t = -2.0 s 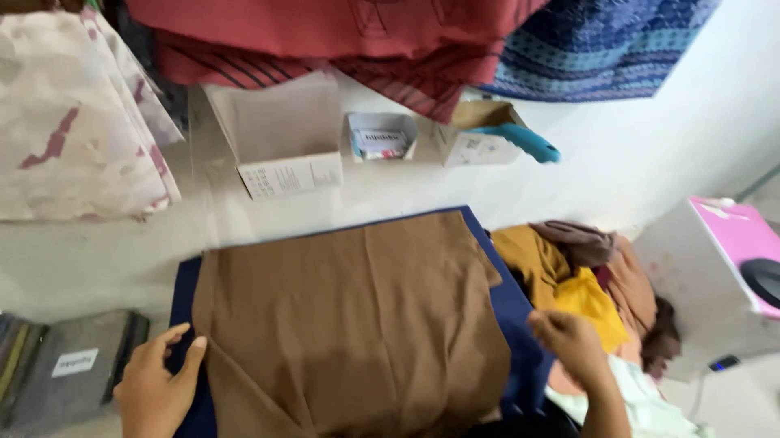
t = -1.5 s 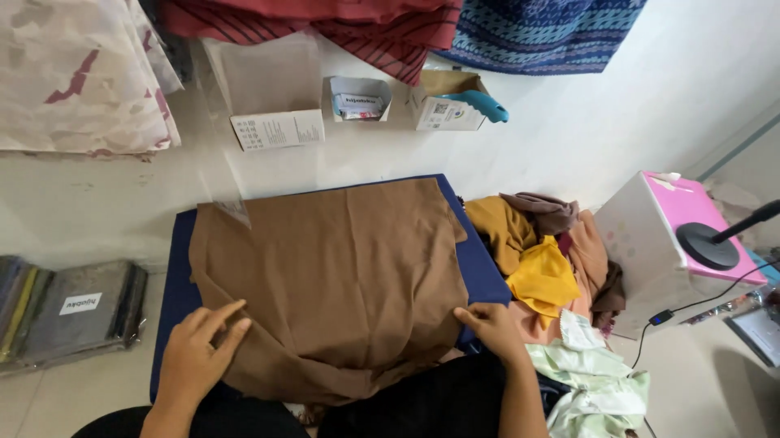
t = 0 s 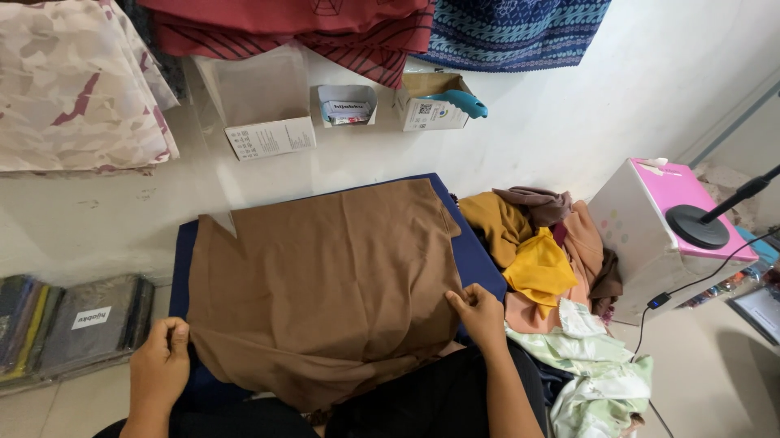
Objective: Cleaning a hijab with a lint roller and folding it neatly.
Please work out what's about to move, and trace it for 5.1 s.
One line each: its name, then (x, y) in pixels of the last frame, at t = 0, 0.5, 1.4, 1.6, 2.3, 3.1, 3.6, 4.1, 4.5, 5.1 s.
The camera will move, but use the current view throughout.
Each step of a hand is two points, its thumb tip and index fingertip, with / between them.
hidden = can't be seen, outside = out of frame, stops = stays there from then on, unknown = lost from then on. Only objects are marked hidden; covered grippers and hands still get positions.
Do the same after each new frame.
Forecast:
left hand: (184, 329)/(184, 331) (185, 328)/(186, 331) (181, 330)/(180, 332) (181, 329)/(181, 333) (169, 335)/(173, 340) (160, 353)/(177, 340) (188, 356)/(187, 350) (159, 366)/(186, 349) (182, 368)/(193, 349) (264, 297)/(257, 273)
right hand: (452, 295)/(465, 309) (457, 293)/(462, 302) (452, 292)/(460, 304) (450, 294)/(460, 297) (466, 288)/(465, 295) (482, 282)/(492, 275) (474, 282)/(483, 277) (481, 288)/(484, 279) (482, 293)/(483, 282) (334, 290)/(334, 259)

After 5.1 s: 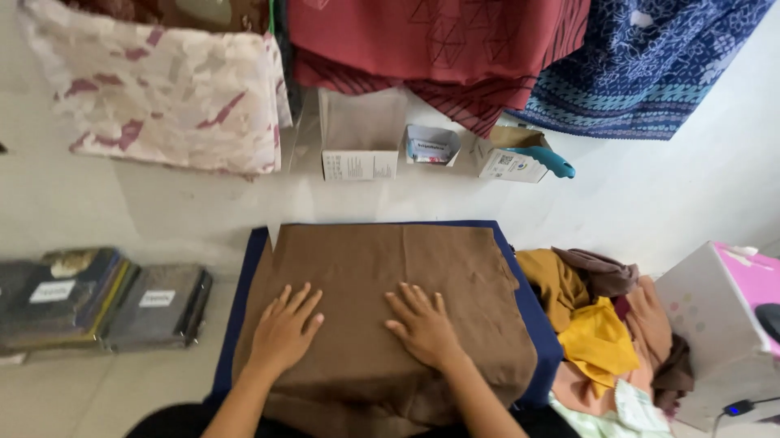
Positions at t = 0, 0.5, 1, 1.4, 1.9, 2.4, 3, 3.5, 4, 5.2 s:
blue lint roller: (542, 156) (542, 156) (529, 145) (560, 178) (333, 319) (278, 271) (366, 317) (322, 256) (408, 325) (396, 244)
left hand: (321, 317)/(316, 292) (289, 303)/(262, 278) (254, 305)/(233, 290) (247, 308)/(235, 295) (240, 302)/(233, 287) (237, 301)/(231, 279) (295, 311)/(285, 285) (293, 312)/(285, 286) (294, 313)/(284, 286) (300, 315)/(290, 288)
right hand: (389, 323)/(392, 292) (508, 278)/(509, 268) (535, 157)/(544, 139) (553, 236)/(577, 215) (354, 337)/(347, 314) (293, 289)/(291, 271) (385, 335)/(382, 309) (335, 274)/(336, 256) (430, 345)/(428, 315) (407, 257)/(411, 241)

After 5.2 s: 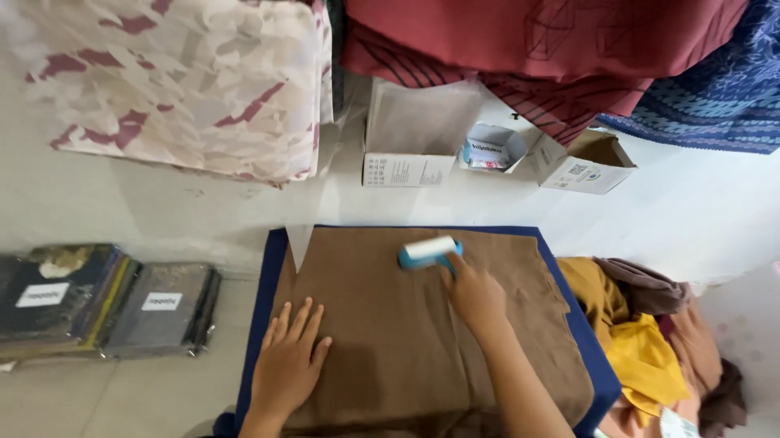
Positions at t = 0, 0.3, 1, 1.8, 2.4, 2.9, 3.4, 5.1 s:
blue lint roller: (435, 259) (434, 248) (492, 276) (559, 383) (534, 268) (586, 380) (531, 241) (658, 198)
left hand: (328, 340)/(316, 307) (327, 341)/(316, 307) (323, 345)/(312, 310) (319, 348)/(309, 315) (316, 347)/(306, 318) (310, 349)/(302, 318) (311, 348)/(301, 320) (319, 355)/(309, 319)
right hand: (450, 277)/(454, 258) (450, 267)/(453, 244) (504, 302)/(511, 279) (580, 416)/(582, 390) (546, 284)/(548, 271) (606, 413)/(610, 384) (547, 250)/(547, 240) (710, 245)/(674, 237)

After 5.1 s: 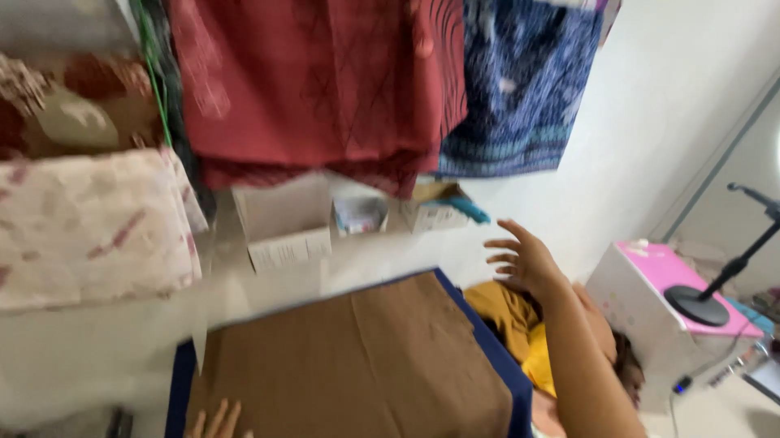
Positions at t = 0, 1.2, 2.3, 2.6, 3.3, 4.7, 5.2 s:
brown hijab: (347, 371) (345, 388) (360, 372) (362, 381) (359, 398) (346, 392) (333, 367)
left hand: (254, 434)/(237, 399) outside outside outside outside (142, 351)/(145, 354) (185, 322)/(181, 333)
right hand: (508, 225)/(495, 227) (494, 388)/(488, 385) (499, 369)/(490, 359) unknown

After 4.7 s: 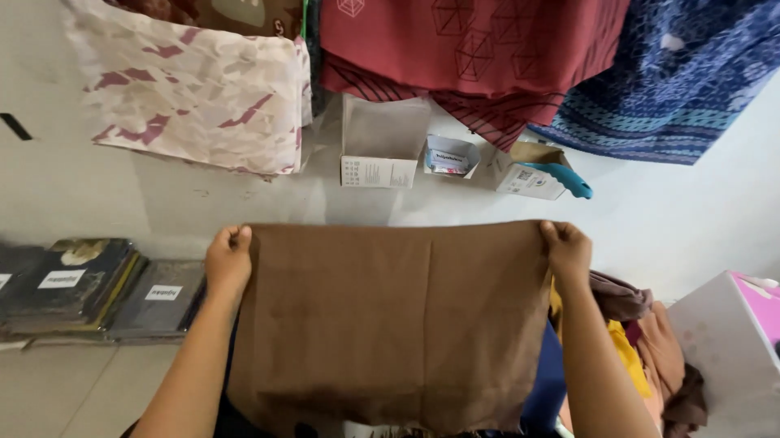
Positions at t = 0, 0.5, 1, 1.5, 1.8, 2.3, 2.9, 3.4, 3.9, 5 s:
brown hijab: (392, 322) (384, 288) (382, 269) (391, 277) (392, 302) stops
clear plastic bag: (311, 195) (311, 195) (311, 195) (311, 195) (311, 195) (265, 266) (254, 249) (357, 158) (370, 157) (364, 160)
left hand: (245, 230)/(246, 234) (277, 221)/(271, 230) (288, 212)/(282, 219) (327, 273)/(321, 250) (309, 287)/(306, 262) (286, 278)/(280, 262) (241, 248)/(254, 244) (381, 143)/(378, 142) (410, 149)/(393, 151) (391, 200)/(402, 152)
right hand: (546, 225)/(547, 229) (502, 235)/(508, 244) (487, 228)/(498, 239) (446, 276)/(451, 258) (485, 296)/(495, 274) (501, 316)/(512, 303) (504, 316)/(514, 303) (500, 317)/(510, 303) (496, 321)/(506, 309) (495, 322)/(504, 308)

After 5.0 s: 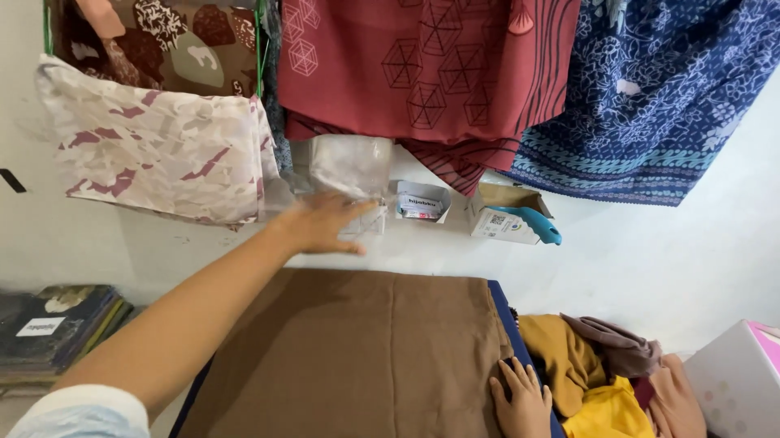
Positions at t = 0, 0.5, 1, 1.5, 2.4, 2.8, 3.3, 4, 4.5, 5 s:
blue lint roller: (530, 219) (530, 219) (530, 219) (530, 219) (530, 219) (530, 219) (530, 219) (514, 210) (436, 324) (275, 314)
clear plastic bag: (335, 209) (331, 223) (338, 202) (338, 185) (346, 172) stops
left hand: (362, 251)/(375, 200) (338, 226)/(369, 216) (327, 250)/(379, 203) (346, 191)/(362, 166) (345, 228)/(338, 179) (300, 330)/(297, 300) (248, 377)/(235, 346) (235, 375)/(229, 349) (242, 348)/(238, 323) (242, 349)/(247, 327)
right hand: (491, 382)/(501, 364) (491, 382)/(502, 365) (492, 380)/(502, 364) (490, 381)/(501, 364) (493, 379)/(503, 363) (496, 382)/(505, 363) (483, 391)/(495, 363) (520, 228)/(534, 224) (511, 371)/(511, 360) (297, 342)/(297, 319)

